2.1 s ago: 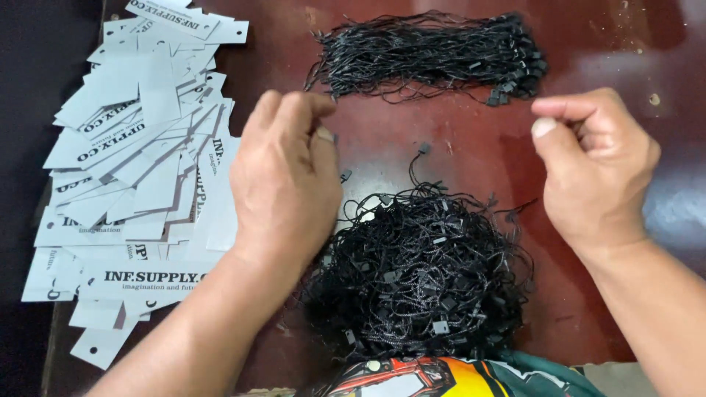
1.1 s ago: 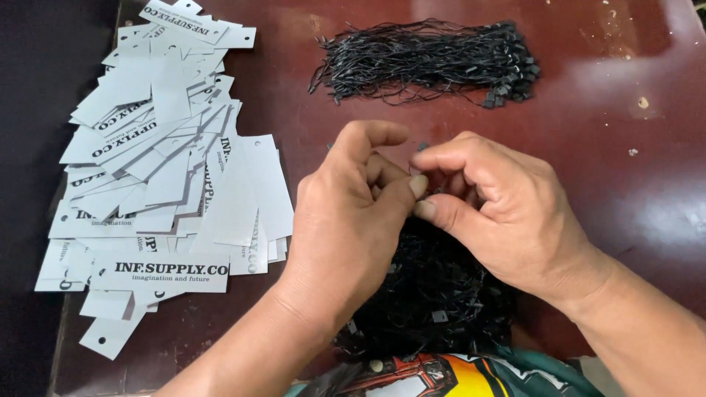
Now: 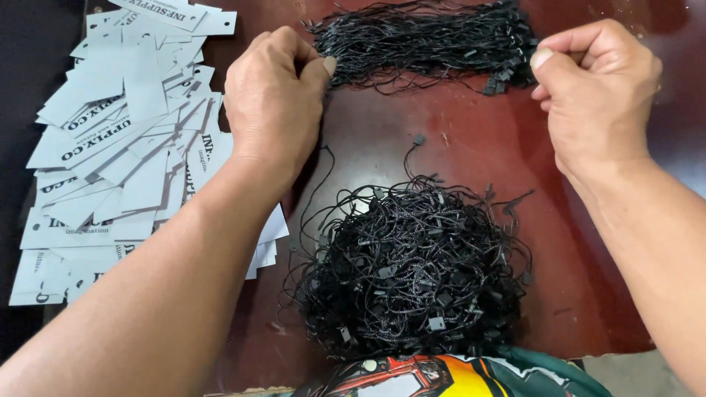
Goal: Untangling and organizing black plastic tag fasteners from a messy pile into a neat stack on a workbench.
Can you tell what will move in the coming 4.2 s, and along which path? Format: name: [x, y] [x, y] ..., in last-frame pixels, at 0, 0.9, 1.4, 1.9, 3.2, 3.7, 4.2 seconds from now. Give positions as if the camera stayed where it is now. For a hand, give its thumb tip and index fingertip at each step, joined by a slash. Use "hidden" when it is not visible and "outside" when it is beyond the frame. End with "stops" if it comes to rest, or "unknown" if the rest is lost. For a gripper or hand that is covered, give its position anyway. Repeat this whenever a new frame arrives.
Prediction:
black string tag fastener: [432, 61] [436, 55] [438, 54] [457, 42] [426, 57] hidden hidden
left hand: [326, 63]/[313, 77] [328, 61]/[322, 69] [326, 63]/[326, 74] [414, 24]/outside [317, 62]/[313, 76] [323, 67]/[319, 46] [392, 173]/[386, 180]
right hand: [540, 55]/[543, 52] [544, 43]/[539, 40] [550, 40]/[543, 43] [526, 25]/[521, 32] [538, 50]/[529, 54] [558, 59]/[558, 39] [425, 161]/[412, 153]

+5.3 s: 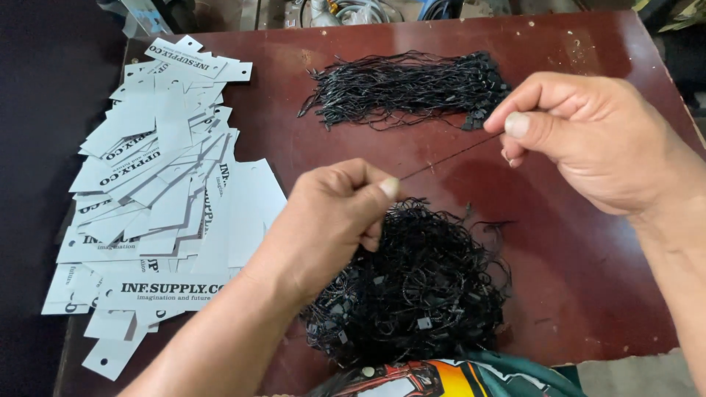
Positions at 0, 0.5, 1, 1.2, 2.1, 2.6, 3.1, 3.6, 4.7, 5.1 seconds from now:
black string tag fastener: [447, 158] [405, 120] [417, 88] [417, 87] hidden hidden hidden hidden hidden hidden
black string tag fastener: hidden hidden hidden hidden hidden hidden hidden [427, 264] [482, 221] [505, 217]
left hand: [394, 183]/[395, 203] [315, 118]/[311, 141] [325, 90]/[327, 95] [328, 90]/[329, 100] [397, 184]/[386, 181] [380, 196]/[382, 191] [400, 253]/[394, 236] [389, 230]/[390, 226] [387, 234]/[391, 214] [479, 242]/[476, 258]
right hand: [502, 128]/[488, 130] [502, 116]/[493, 118] [513, 90]/[509, 82] [508, 86]/[503, 75] [488, 208]/[470, 196] [479, 204]/[484, 211] [450, 253]/[452, 253] [439, 262]/[441, 261] [517, 226]/[518, 205] [548, 192]/[545, 185]

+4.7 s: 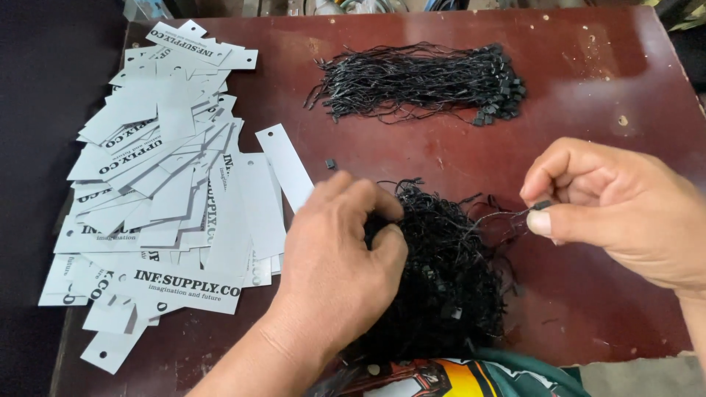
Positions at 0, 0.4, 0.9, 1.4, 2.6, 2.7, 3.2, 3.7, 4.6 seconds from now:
black string tag fastener: [491, 217] [521, 214] [483, 232] [476, 191] [453, 194] [463, 228] [444, 166] [419, 141] [437, 108]
left hand: [397, 229]/[401, 209] [492, 240]/[488, 256] [488, 240]/[495, 245] [403, 224]/[406, 237] [396, 190]/[397, 217] [450, 215]/[449, 235] [354, 163]/[361, 195] [329, 131]/[316, 170] [332, 79]/[326, 108]
right hand: [528, 223]/[529, 202] [570, 189]/[565, 182] [493, 240]/[463, 196] [559, 154]/[544, 156] [527, 197]/[512, 194] [510, 221]/[491, 184] [551, 165]/[530, 164] [514, 139]/[506, 133] [550, 123]/[551, 120]

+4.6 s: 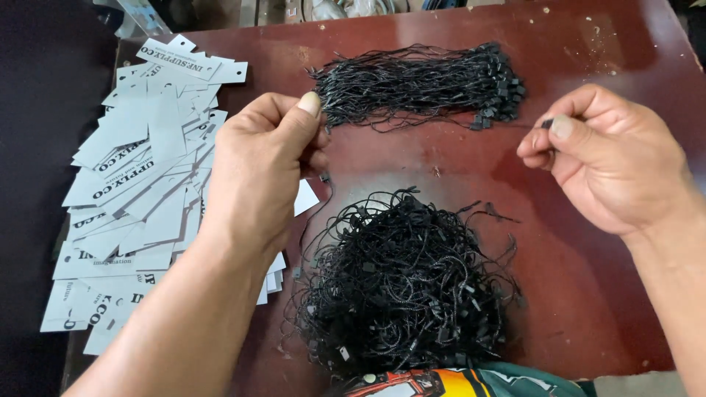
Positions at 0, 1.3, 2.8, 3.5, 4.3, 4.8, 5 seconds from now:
black string tag fastener: [430, 118] [452, 212] [415, 202] [416, 199] [346, 216] [448, 233] [442, 188]
left hand: [318, 96]/[313, 127] [444, 181]/[433, 218] [305, 193]/[308, 221] [304, 183]/[302, 216] [309, 183]/[306, 220] [445, 189]/[423, 245] [415, 164]/[411, 206]
right hand: [551, 127]/[553, 124] [493, 239]/[466, 167] [531, 209]/[512, 198] [540, 214]/[523, 200] [575, 152]/[497, 180] [521, 232]/[502, 142] [441, 209]/[426, 216]

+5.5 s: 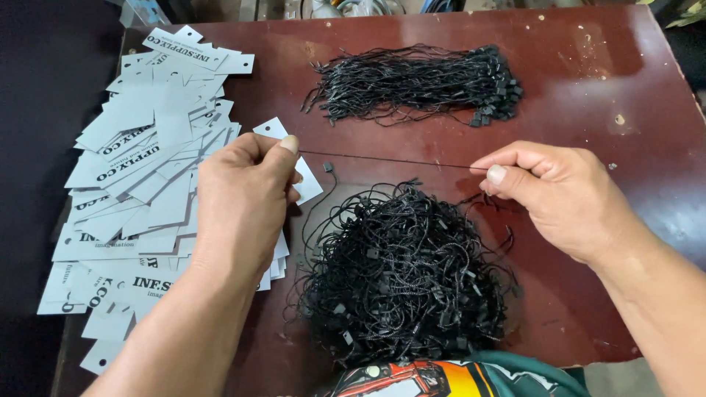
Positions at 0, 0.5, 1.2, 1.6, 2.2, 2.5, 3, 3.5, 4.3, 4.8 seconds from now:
black string tag fastener: [386, 160] [425, 99] [415, 81] [414, 82] hidden hidden hidden hidden hidden hidden
black string tag fastener: hidden hidden hidden hidden hidden [444, 223] [471, 203] stops
left hand: [290, 141]/[289, 171] [326, 83]/[319, 111] [330, 81]/[327, 82] [324, 84]/[326, 86] [390, 205]/[392, 193] [396, 224]/[392, 214] stops
right hand: [490, 175]/[473, 167] [522, 96]/[530, 104] [506, 80]/[508, 82] [511, 84]/[509, 79] [466, 242]/[452, 225] [453, 227]/[452, 226] [489, 205]/[488, 186] [486, 209]/[485, 198] stops

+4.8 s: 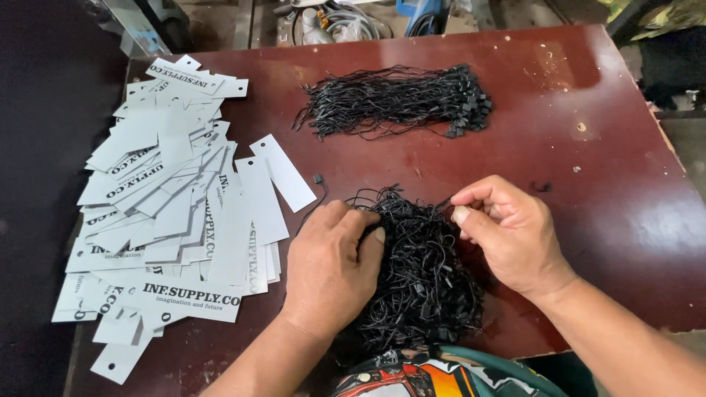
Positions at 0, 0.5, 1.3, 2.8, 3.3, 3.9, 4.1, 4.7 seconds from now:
black string tag fastener: [443, 205] [443, 208] [446, 205] [459, 198] [405, 169] [399, 113] [397, 111] [396, 108]
left hand: [378, 229]/[374, 220] [379, 233]/[374, 222] [379, 231]/[376, 220] [402, 250]/[380, 184] [316, 185]/[324, 203] [319, 123]/[324, 128] [314, 124]/[319, 127] [313, 120]/[318, 125]
right hand: [459, 213]/[456, 205] [460, 215]/[456, 206] [460, 214]/[456, 203] [483, 178]/[480, 184] [496, 148]/[495, 142] [481, 103]/[484, 98] [482, 99]/[484, 96] [478, 98]/[482, 95]

